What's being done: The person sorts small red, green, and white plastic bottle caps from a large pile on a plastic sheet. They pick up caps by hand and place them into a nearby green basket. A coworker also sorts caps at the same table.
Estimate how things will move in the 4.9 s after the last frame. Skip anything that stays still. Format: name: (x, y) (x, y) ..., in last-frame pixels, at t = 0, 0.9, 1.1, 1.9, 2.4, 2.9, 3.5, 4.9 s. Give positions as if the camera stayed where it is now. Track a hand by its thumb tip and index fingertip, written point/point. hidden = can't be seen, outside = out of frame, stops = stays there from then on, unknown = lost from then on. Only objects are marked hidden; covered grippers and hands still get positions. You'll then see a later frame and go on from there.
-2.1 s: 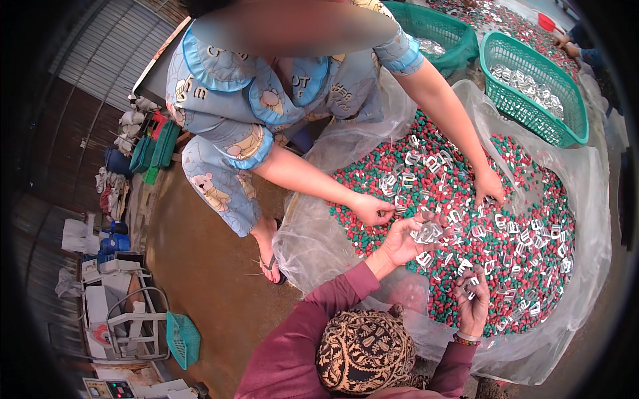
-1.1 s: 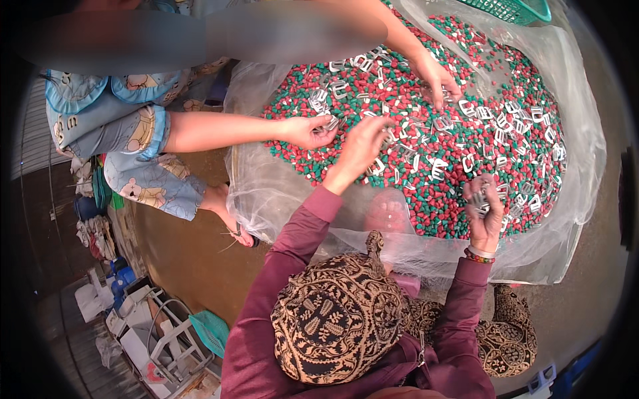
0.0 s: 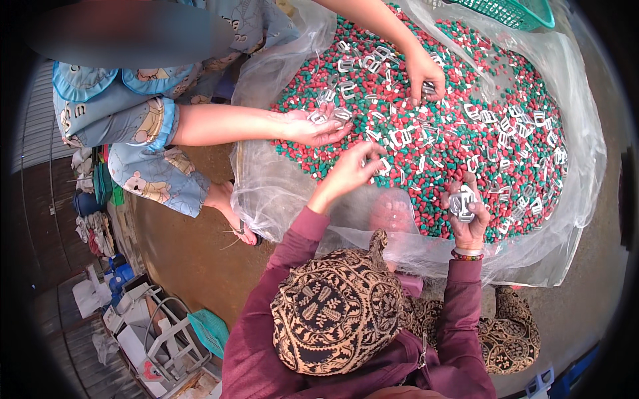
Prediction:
handful of silver metal buckles: (462, 203) (461, 203) (463, 207) (449, 203) (463, 197) (448, 154) (447, 161) (482, 220)
handful of silver metal buckles: (375, 163) (365, 134) (376, 150) (397, 131) (404, 125) (355, 122) (410, 136) hidden
left hand: (381, 167)/(380, 151) (362, 126)/(369, 124) (373, 119)/(379, 134) (400, 112)/(410, 102) (414, 123)/(407, 116) (357, 108)/(358, 100) (418, 137)/(424, 139) (456, 142)/(457, 132)
right hand: (476, 200)/(470, 178) (472, 197)/(468, 185) (484, 194)/(473, 200) (455, 203)/(458, 184) (460, 186)/(459, 178) (445, 153)/(447, 143) (442, 164)/(446, 160) (499, 225)/(499, 189)

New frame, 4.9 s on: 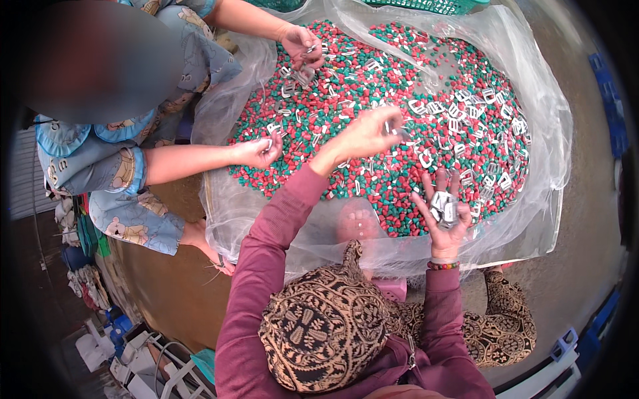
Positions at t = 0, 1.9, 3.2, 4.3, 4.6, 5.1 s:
handful of silver metal buckles: (444, 208) (433, 212) (399, 73) hidden hidden hidden
left hand: (400, 139)/(400, 130) (384, 138)/(379, 131) (372, 157)/(379, 140) (354, 192)/(363, 172) (363, 201)/(375, 172) (357, 169)/(360, 135)
right hand: (463, 209)/(456, 174) (452, 194)/(443, 170) (422, 62)/(403, 55) (401, 173)/(397, 162) (397, 162)/(393, 146) (409, 182)/(406, 163)

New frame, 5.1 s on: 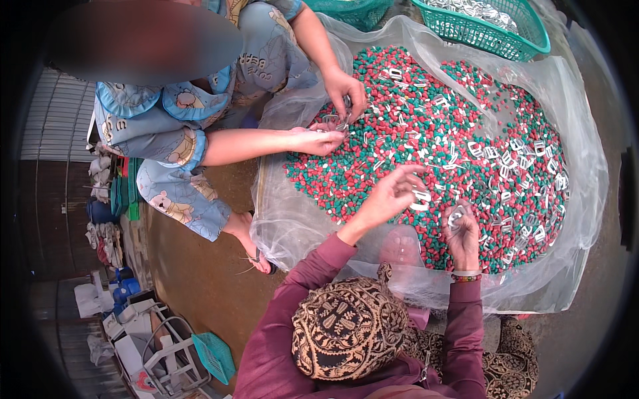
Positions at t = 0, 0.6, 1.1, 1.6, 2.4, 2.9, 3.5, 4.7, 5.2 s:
handful of silver metal buckles: (456, 217) (467, 234) (453, 242) (465, 242) (505, 259) (471, 238) (478, 245) (462, 242) (459, 235)
left hand: (414, 199)/(423, 167) (363, 116)/(356, 106) (394, 151)/(395, 135) (451, 183)/(456, 165) (433, 233)/(446, 221) (436, 156)/(447, 139) (436, 181)/(437, 179) (435, 106)/(442, 96) (444, 153)/(436, 143)
right hand: (456, 219)/(456, 201) (478, 214)/(471, 223) (464, 220)/(454, 226) (480, 231)/(471, 218) (512, 243)/(516, 230) (462, 230)/(472, 216) (489, 239)/(486, 230) (468, 242)/(465, 214) (459, 232)/(460, 209)

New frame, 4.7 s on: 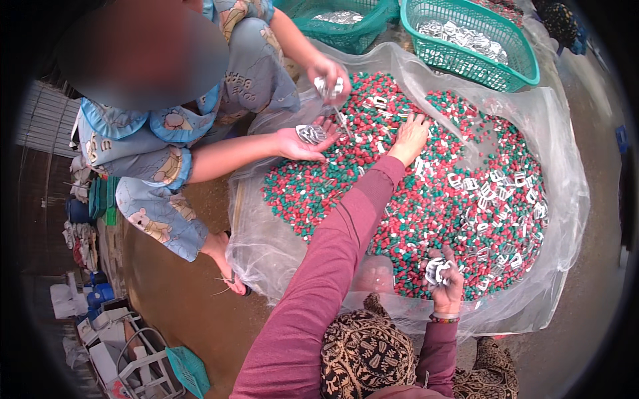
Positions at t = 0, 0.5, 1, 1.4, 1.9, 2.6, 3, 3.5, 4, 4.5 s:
handful of silver metal buckles: (437, 271) (434, 265) (451, 265) (457, 273) (442, 266) (456, 276) (464, 279) (470, 282) (494, 290) (470, 261)
left hand: (417, 136)/(424, 126) (422, 185)/(415, 175) (456, 202)/(459, 193) (440, 213)/(444, 209) (441, 191)/(447, 180) (421, 180)/(437, 170) (435, 214)/(452, 196) (471, 195)/(470, 190) (472, 244)/(472, 233) (412, 159)/(414, 171)
right hand: (443, 271)/(441, 244) (435, 262)/(436, 239) (453, 264)/(454, 246) (457, 276)/(463, 250) (456, 263)/(447, 242) (456, 274)/(461, 261) (465, 278)/(469, 264) (473, 281)/(477, 273) (501, 281)/(506, 274) (465, 257)/(472, 248)

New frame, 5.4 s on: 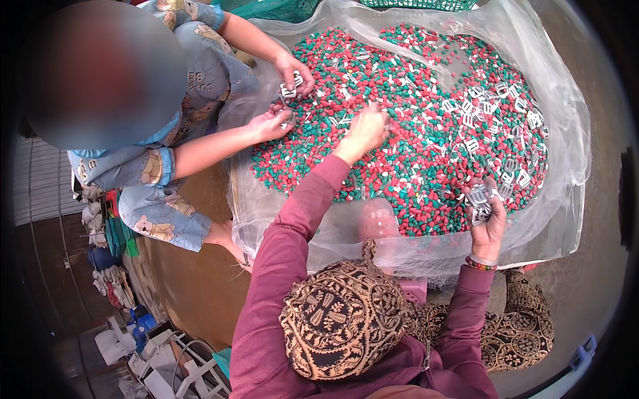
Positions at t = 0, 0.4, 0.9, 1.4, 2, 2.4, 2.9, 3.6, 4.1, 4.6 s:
handful of silver metal buckles: (480, 202) (471, 203) (444, 196) (456, 210) (529, 230) (501, 219) (487, 208) (475, 203) (471, 206) (483, 209)
handful of silver metal buckles: (377, 127) (391, 122) (397, 140) hidden hidden hidden hidden hidden hidden hidden
handful of silver metal buckles: hidden hidden hidden hidden hidden hidden (408, 116) (386, 135) (409, 160) (408, 118)
left hand: (390, 132)/(384, 121) (387, 112)/(393, 116) (384, 109)/(408, 117) (460, 216)/(465, 204) (455, 204)/(463, 203) (415, 151)/(426, 144) (410, 100)/(421, 99) (391, 109)/(406, 116) (422, 173)/(414, 158) (415, 124)/(416, 118)
right hand: (491, 196)/(487, 178) (483, 195)/(475, 174) (470, 181)/(446, 169) (473, 192)/(457, 181) (538, 240)/(544, 212) (516, 226)/(513, 209) (500, 210)/(497, 185) (487, 203)/(482, 180) (481, 201)/(476, 192) (495, 208)/(489, 193)

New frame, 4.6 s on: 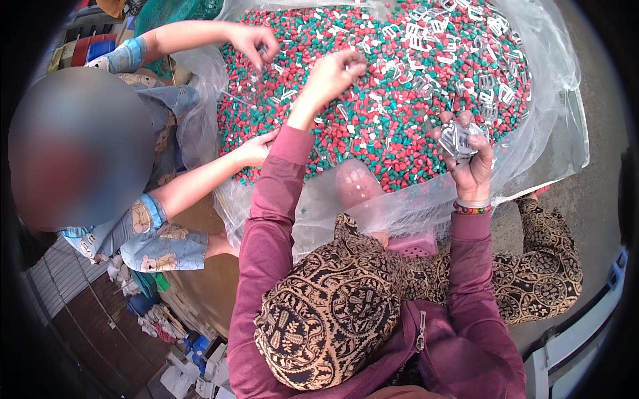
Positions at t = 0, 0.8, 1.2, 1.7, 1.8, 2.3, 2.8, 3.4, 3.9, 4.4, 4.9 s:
handful of silver metal buckles: (460, 141) (458, 146) (474, 152) (456, 148) (457, 144) (457, 150) (416, 119) (386, 124) hidden hidden hidden
handful of silver metal buckles: (348, 67) (353, 70) (374, 83) (380, 84) (371, 77) (380, 75) (352, 88) hidden hidden hidden hidden
left hand: (358, 70)/(358, 64) (357, 58)/(355, 45) (383, 86)/(378, 81) (393, 91)/(384, 84) (385, 81)/(376, 75) (390, 78)/(382, 72) (352, 84)/(358, 62) (398, 143)/(394, 102) (277, 125)/(266, 109) (348, 145)/(363, 115) (361, 66)/(358, 59)
right hand: (473, 136)/(463, 120) (471, 140)/(464, 131) (486, 148)/(480, 138) (470, 145)/(459, 124) (469, 142)/(458, 121) (468, 148)/(458, 127) (419, 123)/(416, 97) (400, 105)/(380, 99) outside (389, 148)/(375, 115) (412, 92)/(404, 80)

